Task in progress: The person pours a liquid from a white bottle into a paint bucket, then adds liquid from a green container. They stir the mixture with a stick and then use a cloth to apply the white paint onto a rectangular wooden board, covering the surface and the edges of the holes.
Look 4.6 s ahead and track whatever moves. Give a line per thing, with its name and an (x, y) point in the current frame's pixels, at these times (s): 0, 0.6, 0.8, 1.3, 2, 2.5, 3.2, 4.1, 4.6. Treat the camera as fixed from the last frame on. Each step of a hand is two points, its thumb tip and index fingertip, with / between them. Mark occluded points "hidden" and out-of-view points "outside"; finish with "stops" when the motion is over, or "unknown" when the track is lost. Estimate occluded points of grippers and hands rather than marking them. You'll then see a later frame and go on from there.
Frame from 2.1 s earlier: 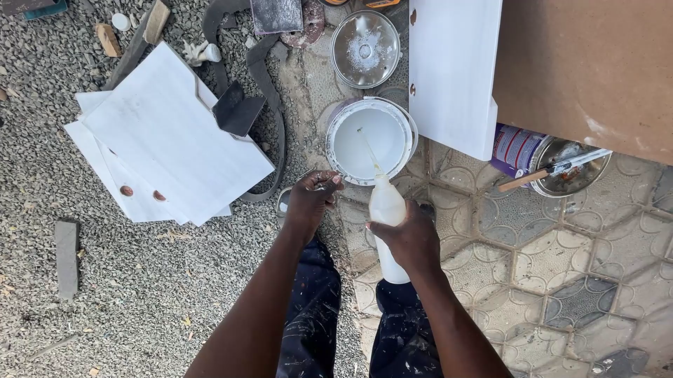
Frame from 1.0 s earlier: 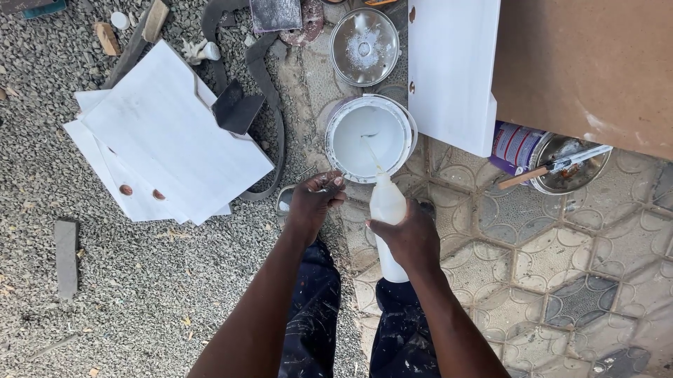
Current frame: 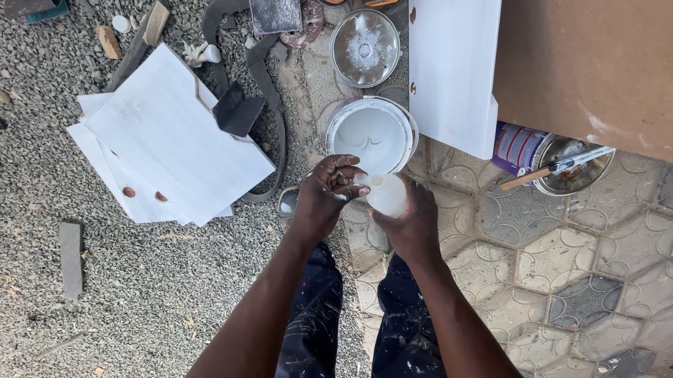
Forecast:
white plastic bottle: (387, 195) (381, 195) (378, 196) (376, 208) (327, 218) (151, 300) (428, 132) (494, 95) (501, 138)
left hand: (368, 189)/(358, 160) (359, 188)/(365, 170) (356, 191)/(366, 176) (358, 175)/(350, 144) (253, 260)/(272, 261) (121, 315)/(169, 304) (393, 81)/(407, 77) (509, 34)/(494, 93) (507, 90)/(507, 123)
right hand: (372, 212)/(398, 174) (381, 214)/(396, 172) (381, 218)/(393, 176) (369, 217)/(374, 182) (311, 245)/(332, 199) (115, 339)/(142, 281) (616, 7)/outside outside (650, 179)/(657, 143)

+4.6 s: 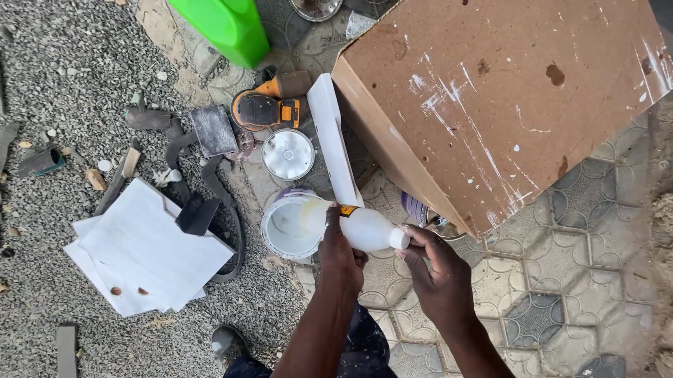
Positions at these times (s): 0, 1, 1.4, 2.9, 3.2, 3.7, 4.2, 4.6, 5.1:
white plastic bottle: (352, 225) (370, 236) (391, 233) (365, 171) stops
small white bottle cap: (400, 238) (413, 278) (424, 272) (367, 172) stops
green plastic jug: (224, 28) (224, 28) (224, 28) (224, 28) (214, 5) (184, 100) (301, 266) (335, 306) (332, 302)
white jug cap: hidden hidden hidden outside outside (171, 89) (258, 259) (298, 308) (293, 303)
left hand: (333, 204)/(347, 218) (373, 220)/(363, 218) (365, 223)/(379, 233) (219, 186)/(235, 182) (144, 156)/(163, 192) (109, 148)/(84, 76) (239, 291)/(216, 264) (280, 331)/(276, 321) (294, 324)/(292, 312)
right hand: (404, 253)/(409, 230) (400, 286)/(416, 280) (432, 261)/(414, 298) (227, 158)/(234, 131) (195, 10)/outside (138, 95)/(178, 103) (254, 306)/(278, 292) (309, 344)/(326, 334) (311, 324)/(318, 300)

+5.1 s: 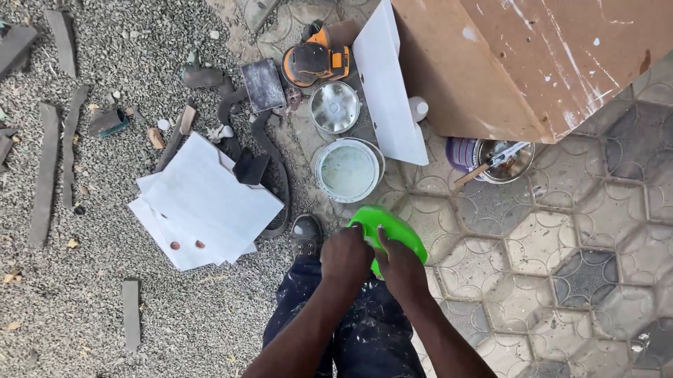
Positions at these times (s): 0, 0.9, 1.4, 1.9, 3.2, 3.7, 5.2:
green plastic jug: (389, 239) (389, 229) (395, 242) (394, 247) (387, 225) (386, 225) (294, 288)
white jug cap: (357, 230) (346, 225) (346, 223) (343, 222) (371, 222) (381, 220) (247, 325)
wooden stirring stick: (490, 164) (490, 164) (490, 164) (490, 164) (490, 164) (490, 164) (262, 323)
left hand: (362, 246)/(357, 238) (339, 226)/(335, 228) (342, 223)/(336, 227) (338, 223)/(334, 227) (368, 221)/(364, 225) (383, 223)/(375, 217) (271, 313)/(281, 322)
right hand: (377, 249)/(381, 229) (375, 210)/(383, 206) (381, 203)/(386, 205) (378, 202)/(386, 205) (380, 221)/(386, 240) (386, 228)/(388, 247) (311, 317)/(310, 293)

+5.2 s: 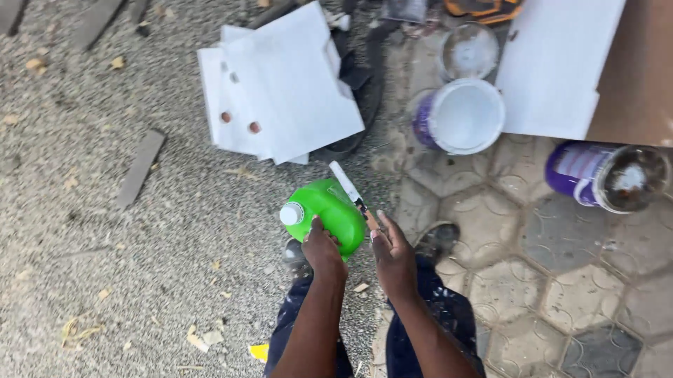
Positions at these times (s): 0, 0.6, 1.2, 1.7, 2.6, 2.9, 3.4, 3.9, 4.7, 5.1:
green plastic jug: (327, 216) (214, 206) (202, 209) stops
white jug cap: (290, 214) (177, 198) (163, 208) stops
wooden stirring stick: (355, 197) (223, 209) (488, 108) (479, 82) (474, 96) (473, 88) (492, 86) (482, 112) (491, 120) (441, 174)
open purple paint bucket: (461, 117) (461, 117) (461, 117) (461, 117) (461, 117) (461, 117) (461, 117) (456, 125) (454, 146) (419, 187)
left hand: (316, 218)/(322, 232) (217, 218)/(201, 221) (407, 190)/(405, 187) (441, 149)/(435, 149) (456, 135)/(428, 140) (449, 157)/(429, 152) (473, 164)/(460, 162) (455, 169)/(441, 160) (436, 198)/(418, 168) (390, 238)/(370, 208)
right hand: (376, 234)/(380, 212) (283, 206)/(284, 199) (490, 121)/(487, 119) (466, 102)/(467, 92) (463, 124)/(461, 118) (458, 113)/(457, 108) (481, 108)/(480, 104) (474, 133)/(470, 134) (477, 143)/(473, 139) (430, 199)/(433, 179)

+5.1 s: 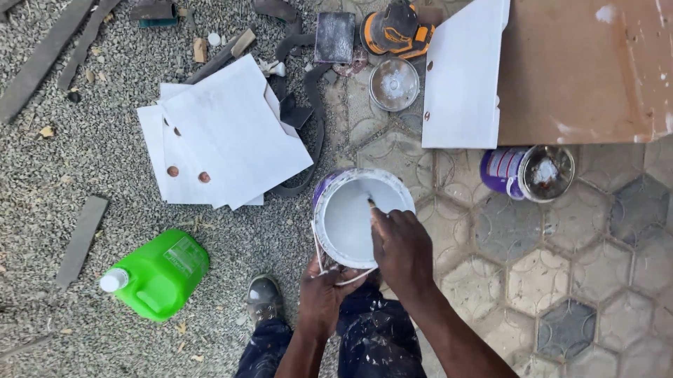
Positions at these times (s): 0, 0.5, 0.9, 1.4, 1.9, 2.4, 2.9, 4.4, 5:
wooden stirring stick: (372, 206) (336, 298) (325, 306) (410, 278) (405, 282) (467, 272) (412, 278) (440, 283) (464, 296)
open purple paint bucket: (363, 216) (334, 283) (349, 293) (377, 269) (425, 268) (437, 276) (433, 280) (458, 274) (478, 269)
left hand: (345, 269)/(324, 243) (306, 329)/(301, 276) (316, 335)/(307, 284) (341, 321)/(314, 283) (384, 320)/(358, 273) (394, 325)/(372, 269) (395, 326)/(367, 279) (417, 320)/(386, 270) (431, 311)/(404, 262)
right hand: (375, 225)/(374, 207) (335, 306)/(335, 296) (324, 311)/(327, 291) (409, 290)/(412, 273) (408, 289)/(403, 270) (467, 288)/(468, 270) (417, 288)/(411, 268) (447, 289)/(437, 273) (468, 304)/(461, 287)

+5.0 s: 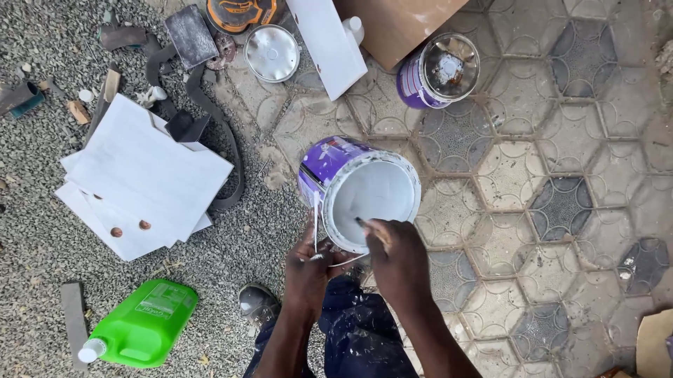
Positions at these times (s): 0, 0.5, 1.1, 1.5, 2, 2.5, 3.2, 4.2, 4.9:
wooden stirring stick: (367, 227) (389, 182) (400, 186) (406, 212) (385, 237) (371, 226) (389, 181) (422, 194) (431, 121)
open purple paint bucket: (362, 196) (360, 207) (362, 202) (371, 200) (365, 201) (365, 202) (371, 204) (413, 169) (398, 144)
left hand: (338, 255)/(310, 220) (340, 257)/(310, 230) (343, 259)/(324, 220) (341, 261)/(320, 214) (345, 259)/(320, 218) (336, 254)/(310, 227) (346, 253)/(323, 222) (387, 206)/(366, 178) (378, 190)/(354, 150)
right hand: (369, 233)/(365, 220) (392, 190)/(390, 178) (405, 197)/(402, 182) (414, 221)/(412, 205) (397, 246)/(390, 233) (370, 237)/(364, 228) (398, 197)/(392, 181) (428, 199)/(418, 192) (432, 133)/(427, 124)

